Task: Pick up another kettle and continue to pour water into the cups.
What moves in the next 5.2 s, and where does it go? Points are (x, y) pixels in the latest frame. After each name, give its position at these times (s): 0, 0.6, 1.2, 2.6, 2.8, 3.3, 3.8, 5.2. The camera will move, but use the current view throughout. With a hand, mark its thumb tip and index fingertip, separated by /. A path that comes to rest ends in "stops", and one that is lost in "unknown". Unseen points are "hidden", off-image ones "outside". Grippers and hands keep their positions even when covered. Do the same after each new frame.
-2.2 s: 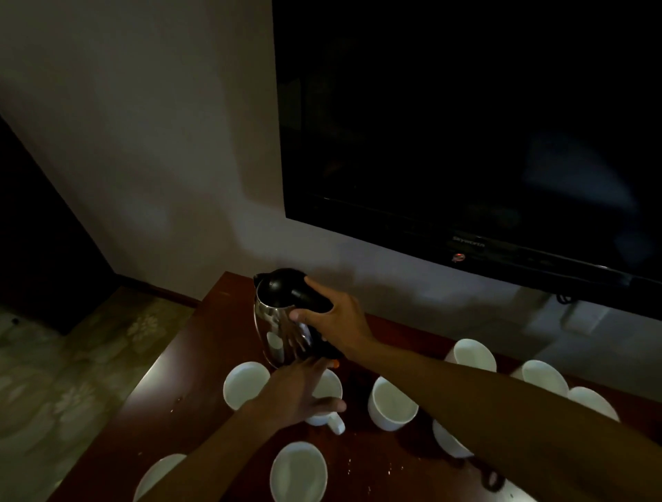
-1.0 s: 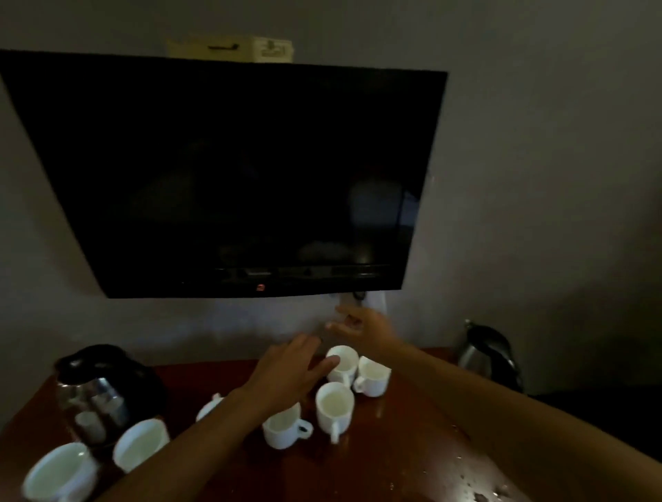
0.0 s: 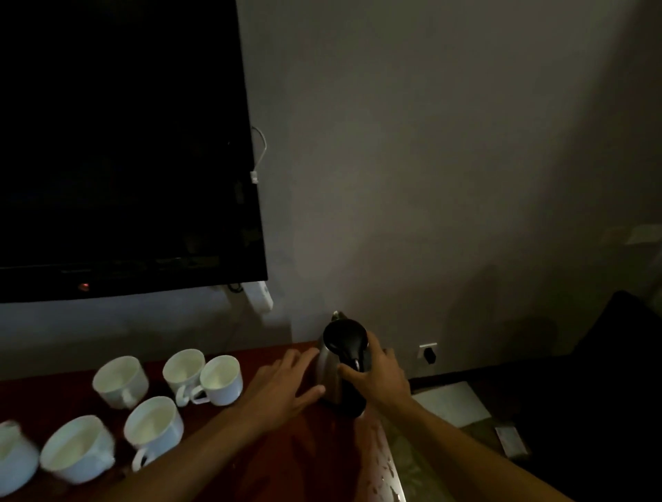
steel kettle with black lid: (343, 362) (335, 364) (318, 357) (279, 406) (285, 411) (291, 428) (309, 453) (304, 475)
white cup: (220, 380) (220, 380) (220, 380) (230, 424) (232, 429) (237, 447) (250, 467) (233, 495)
left hand: (324, 384)/(315, 343) (272, 391)/(256, 354) (237, 391)/(217, 339) (239, 450)/(224, 395) (239, 458)/(228, 400) (246, 474)/(236, 415) (259, 501)/(247, 433) outside/(233, 459)
right hand: (338, 364)/(365, 328) (332, 382)/(349, 320) (327, 377)/(327, 319) (303, 429)/(280, 361) (304, 426)/(282, 366) (321, 441)/(281, 374) (343, 465)/(298, 394) (334, 483)/(279, 415)

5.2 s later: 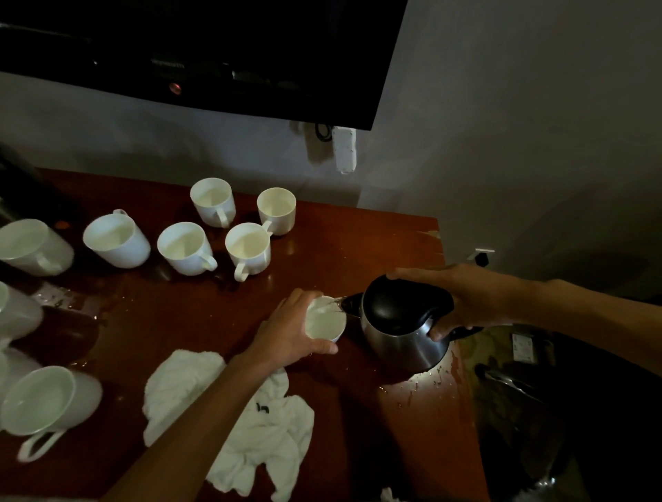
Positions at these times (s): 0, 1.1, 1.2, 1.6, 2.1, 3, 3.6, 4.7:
steel kettle with black lid: (403, 323) (397, 324) (396, 324) (388, 328) (383, 330) (388, 334) (381, 336) (375, 351)
white cup: (325, 320) (322, 321) (322, 321) (323, 321) (321, 321) (323, 321) (325, 320) (197, 321)
left hand: (340, 350)/(324, 293) (343, 349)/(321, 299) (343, 349)/(320, 299) (343, 350)/(321, 299) (342, 352)/(322, 300) (346, 351)/(322, 300) (348, 349)/(322, 301) (225, 332)/(184, 304)
right hand: (435, 336)/(389, 267) (439, 340)/(392, 271) (438, 336)/(392, 270) (429, 343)/(380, 274) (425, 343)/(375, 275) (432, 350)/(399, 274) (424, 370)/(416, 289) (292, 329)/(285, 249)

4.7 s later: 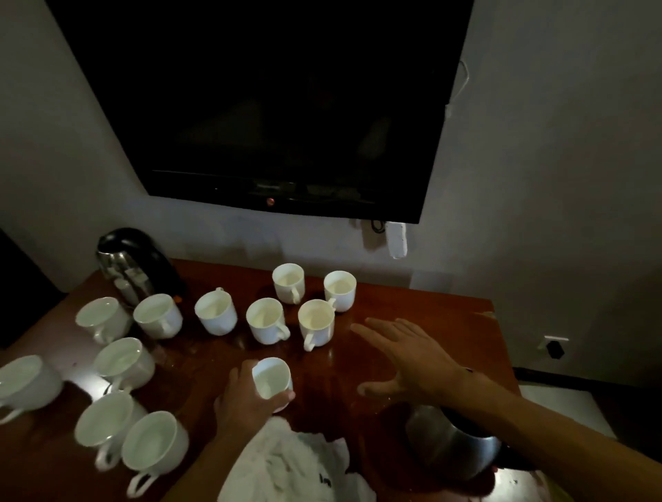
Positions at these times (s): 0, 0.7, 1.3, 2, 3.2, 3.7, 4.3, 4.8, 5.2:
steel kettle with black lid: (451, 440) (451, 440) (451, 440) (451, 440) (451, 440) (451, 440) (451, 440) (485, 433) (511, 432)
white cup: (272, 382) (209, 368) stops
white cup: (267, 321) (267, 321) (261, 317) (281, 298) (429, 327) (437, 332) (440, 337) stops
white cup: (216, 312) (216, 312) (222, 306) (234, 311) (376, 334) (376, 334) (372, 328) stops
left hand: (296, 393)/(263, 366) (226, 352)/(191, 345) (236, 315)/(219, 283) (252, 322)/(232, 288) (399, 349)/(374, 305) (397, 350)/(375, 304) (433, 351)/(419, 310) (419, 352)/(403, 333) (425, 347)/(413, 324)
right hand: (358, 387)/(352, 317) (257, 334)/(265, 284) (245, 333)/(253, 288) (270, 313)/(273, 256) (424, 343)/(424, 287) (432, 346)/(441, 292) (492, 390)/(499, 344) (488, 455)/(500, 375) (514, 455)/(527, 375)

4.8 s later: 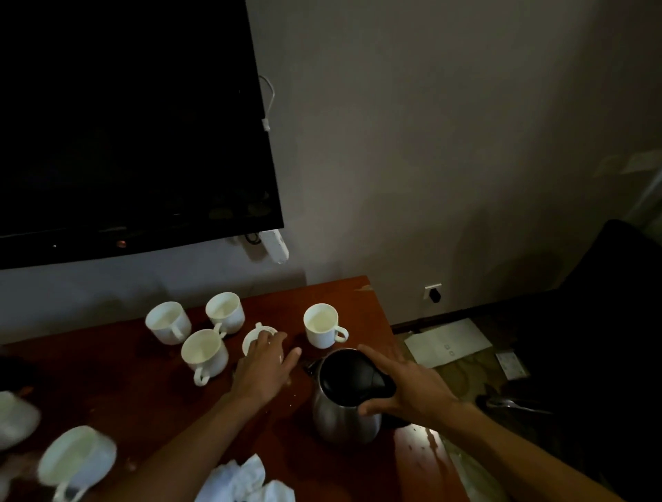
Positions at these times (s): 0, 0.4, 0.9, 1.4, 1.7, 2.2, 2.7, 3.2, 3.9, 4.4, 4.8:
steel kettle with black lid: (350, 395) (365, 389) (381, 375) (386, 359) (386, 361) (383, 356) (386, 361) (384, 358) (389, 365) stops
white cup: (322, 325) (322, 325) (322, 325) (324, 321) (324, 326) (320, 337) stops
left hand: (298, 347)/(285, 333) (305, 340)/(294, 322) (318, 356)/(309, 304) (334, 338)/(319, 297) (329, 343)/(328, 305) (325, 352)/(323, 313) (323, 355)/(323, 314) stops
right hand: (358, 412)/(360, 341) (376, 402)/(380, 332) (389, 374)/(396, 314) (387, 342)/(393, 289) (387, 342)/(391, 289) (386, 341)/(379, 288) (381, 340)/(365, 290) (374, 341)/(355, 294) (367, 342)/(355, 304) stops

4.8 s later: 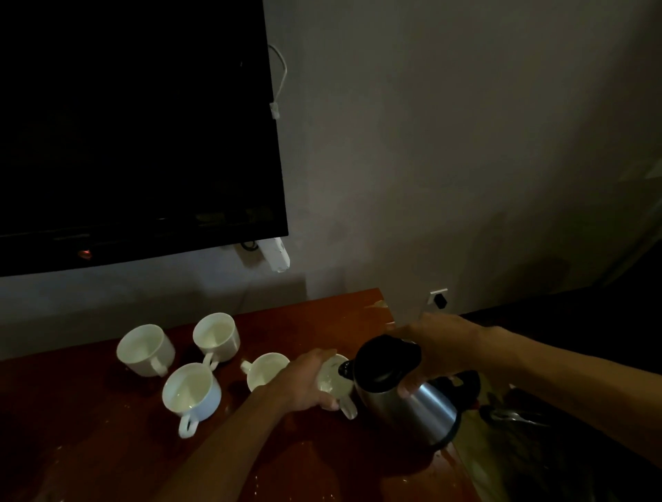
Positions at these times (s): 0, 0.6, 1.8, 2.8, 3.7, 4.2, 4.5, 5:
steel kettle with black lid: (403, 390) (402, 389) (402, 389) (413, 396) (401, 425) (403, 412) stops
white cup: (335, 379) (335, 379) (334, 378) (345, 387) (304, 438) (180, 494) (132, 490) (96, 450)
left hand: (339, 404)/(335, 344) (337, 406)/(335, 346) (339, 404)/(333, 346) (354, 416)/(348, 360) (318, 472)/(304, 410) outside/(176, 465) outside/(118, 446) (108, 473)/(88, 418)
right hand: (400, 393)/(383, 339) (400, 393)/(383, 344) (399, 393)/(381, 343) (419, 407)/(404, 336) (400, 446)/(393, 351) (232, 482)/(234, 375) (167, 482)/(189, 374) (157, 445)/(181, 366)

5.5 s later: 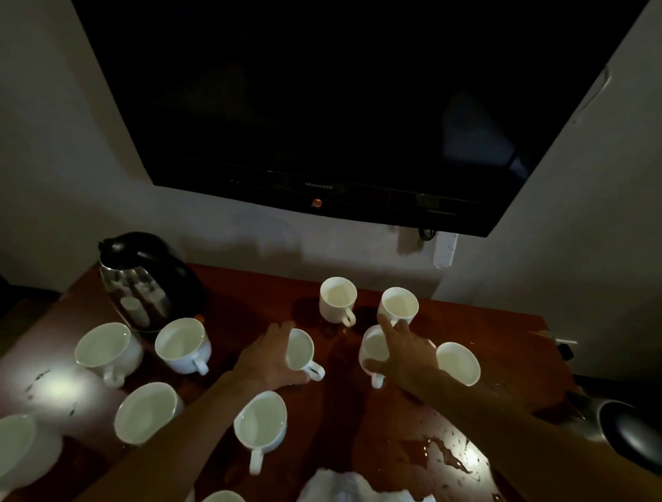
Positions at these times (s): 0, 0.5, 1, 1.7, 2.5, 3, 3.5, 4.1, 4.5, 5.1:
steel kettle with black lid: (621, 435) (621, 435) (621, 435) (621, 435) (626, 466) (624, 466) (612, 488) (591, 478) (584, 474) (576, 472)
white cup: (375, 351) (398, 383) (471, 446) (476, 446) (476, 446) (477, 447) (464, 438) (447, 433) (443, 434) (439, 435)
left hand: (312, 374)/(294, 318) (341, 369)/(322, 326) (435, 411)/(415, 367) (516, 438)/(488, 389) (573, 477)/(505, 401) (532, 501)/(493, 420) (514, 492)/(481, 411) (492, 480)/(455, 407) (476, 481)/(453, 413) (475, 482)/(449, 410)
right hand: (363, 362)/(381, 311) (395, 400)/(404, 329) (480, 474)/(483, 389) (644, 472)/(647, 388) outside outside/(660, 411) outside/(635, 421) (629, 484)/(574, 396) (615, 477)/(556, 393) (595, 470)/(534, 399)

